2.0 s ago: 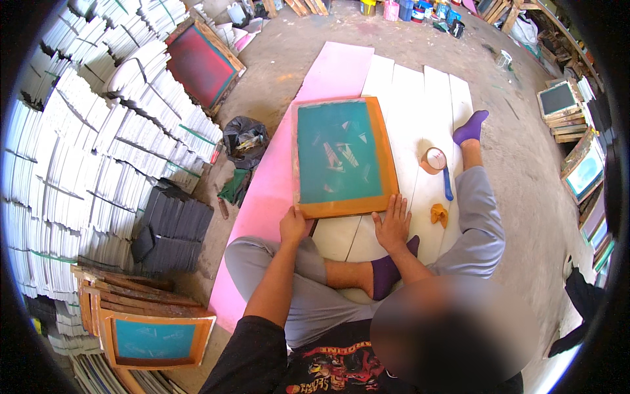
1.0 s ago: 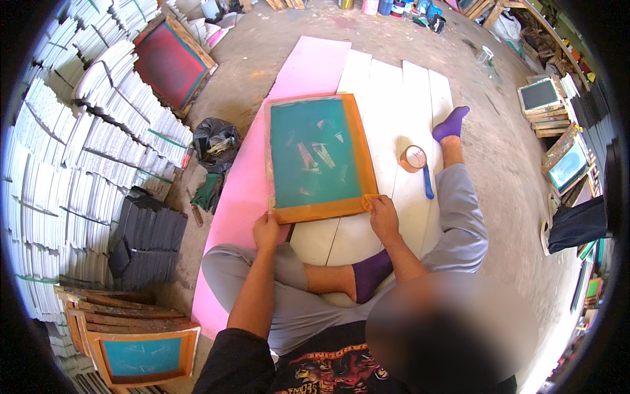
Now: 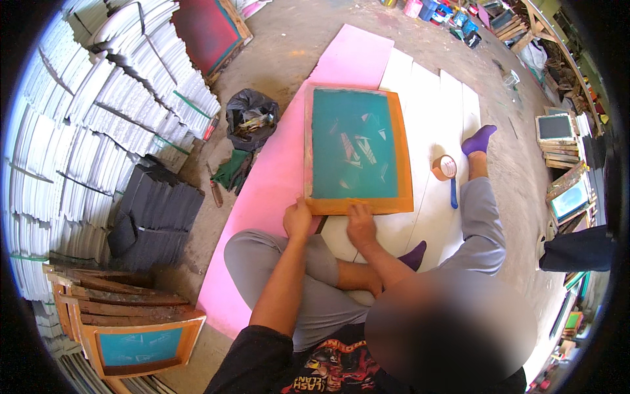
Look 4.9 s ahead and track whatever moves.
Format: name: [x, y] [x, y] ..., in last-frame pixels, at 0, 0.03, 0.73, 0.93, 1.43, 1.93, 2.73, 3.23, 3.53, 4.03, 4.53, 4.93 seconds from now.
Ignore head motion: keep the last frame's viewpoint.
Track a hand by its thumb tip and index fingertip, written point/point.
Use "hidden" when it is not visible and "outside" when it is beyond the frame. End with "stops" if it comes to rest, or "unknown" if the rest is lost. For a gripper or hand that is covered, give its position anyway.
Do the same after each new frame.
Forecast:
crumpled orange cloth: [356, 204] [346, 203] [315, 200] [318, 206] [348, 207] [384, 203] [405, 195] [405, 202] [352, 206] [332, 210] [356, 205] [372, 202]
left hand: [299, 193]/[304, 207] [298, 193]/[303, 207] [278, 198]/[292, 201] [278, 197]/[292, 202] [307, 200]/[298, 203] [302, 200]/[294, 202] [303, 200]/[294, 202] [300, 197]/[295, 202] [291, 192]/[297, 203] [284, 191]/[300, 204] [279, 194]/[293, 207] [286, 190]/[295, 204]
right hand: [354, 216]/[350, 205] [344, 216]/[340, 205] [303, 211]/[301, 202] [315, 219]/[312, 210] [341, 216]/[339, 208] [383, 209]/[384, 203] [403, 199]/[403, 196] [401, 206]/[401, 202] [349, 214]/[347, 208] [331, 221]/[326, 211] [304, 209]/[303, 203] [370, 208]/[369, 204]

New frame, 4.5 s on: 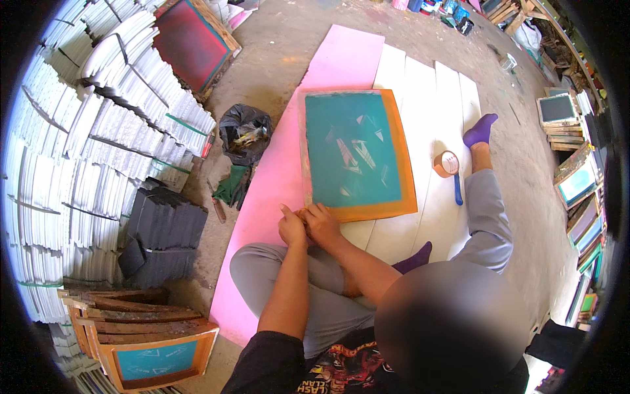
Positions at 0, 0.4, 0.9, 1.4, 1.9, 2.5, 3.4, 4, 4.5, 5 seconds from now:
wooden printing screen with teal mesh: [354, 154] [355, 155] [354, 155] [353, 153] [352, 152] [356, 155] [358, 153] [350, 156] [354, 156] [346, 165]
crumpled orange cloth: [356, 212] [374, 206] [408, 200] [307, 216] [320, 214] [335, 211] [413, 195] [422, 176] [398, 206] [407, 190]
left hand: [281, 205]/[296, 217] [287, 202]/[298, 214] [288, 201]/[295, 213] [278, 204]/[299, 215] [269, 204]/[284, 210] [312, 205]/[304, 201] [303, 204]/[295, 197] [318, 200]/[308, 212] [306, 119]/[291, 113] [281, 166]/[266, 160]
right hand: [306, 218]/[305, 213] [373, 212]/[372, 208] [404, 204]/[404, 203] [310, 225]/[306, 219] [303, 220]/[305, 217] [336, 216]/[338, 213] [411, 192]/[410, 194] [424, 175]/[421, 174] [400, 206]/[393, 205] [408, 184]/[402, 186]

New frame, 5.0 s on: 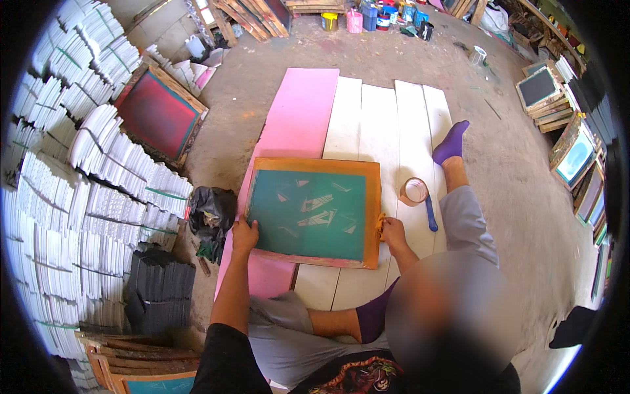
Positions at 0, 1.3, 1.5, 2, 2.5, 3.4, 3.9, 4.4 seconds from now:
crumpled orange cloth: [380, 225] [405, 232] [405, 232] [404, 225] [403, 219] [376, 256] [380, 255] [412, 201]
roll of brown packing tape: [413, 192] [403, 197] [394, 218] [382, 247] [362, 251] [339, 267] [339, 265] [341, 261]
left hand: [255, 219]/[242, 215] [343, 226]/[334, 216] [388, 221]/[378, 202] [375, 235]/[368, 228] [347, 239]/[342, 238] [320, 257]/[322, 259] stops
right hand: [384, 217]/[378, 219] [404, 200]/[404, 193] [400, 205]/[402, 201] [373, 226]/[375, 224] [406, 225]/[408, 216] [383, 259]/[382, 252] [388, 258]/[388, 255] [370, 248]/[381, 224]

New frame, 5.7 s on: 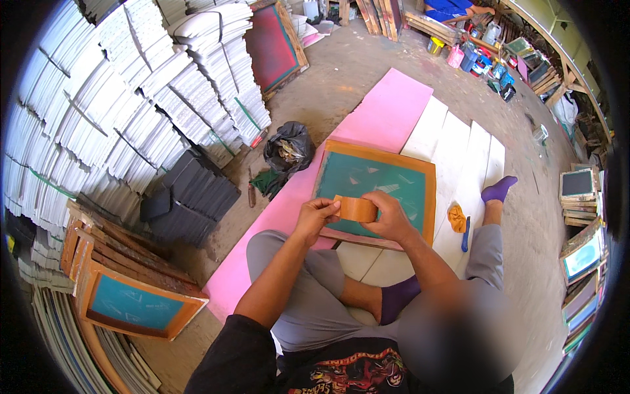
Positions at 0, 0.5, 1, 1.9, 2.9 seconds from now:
roll of brown packing tape: [358, 210] [367, 214] [423, 236] [458, 244] [442, 250]
left hand: [338, 201]/[338, 205] [318, 198]/[318, 201] [311, 208]/[311, 210] [308, 214]/[308, 218] [295, 216]/[292, 220]
right hand: [363, 220]/[364, 199] [366, 225]/[364, 208] [420, 245]/[420, 226] [449, 254]/[456, 240] [441, 257]/[439, 244]

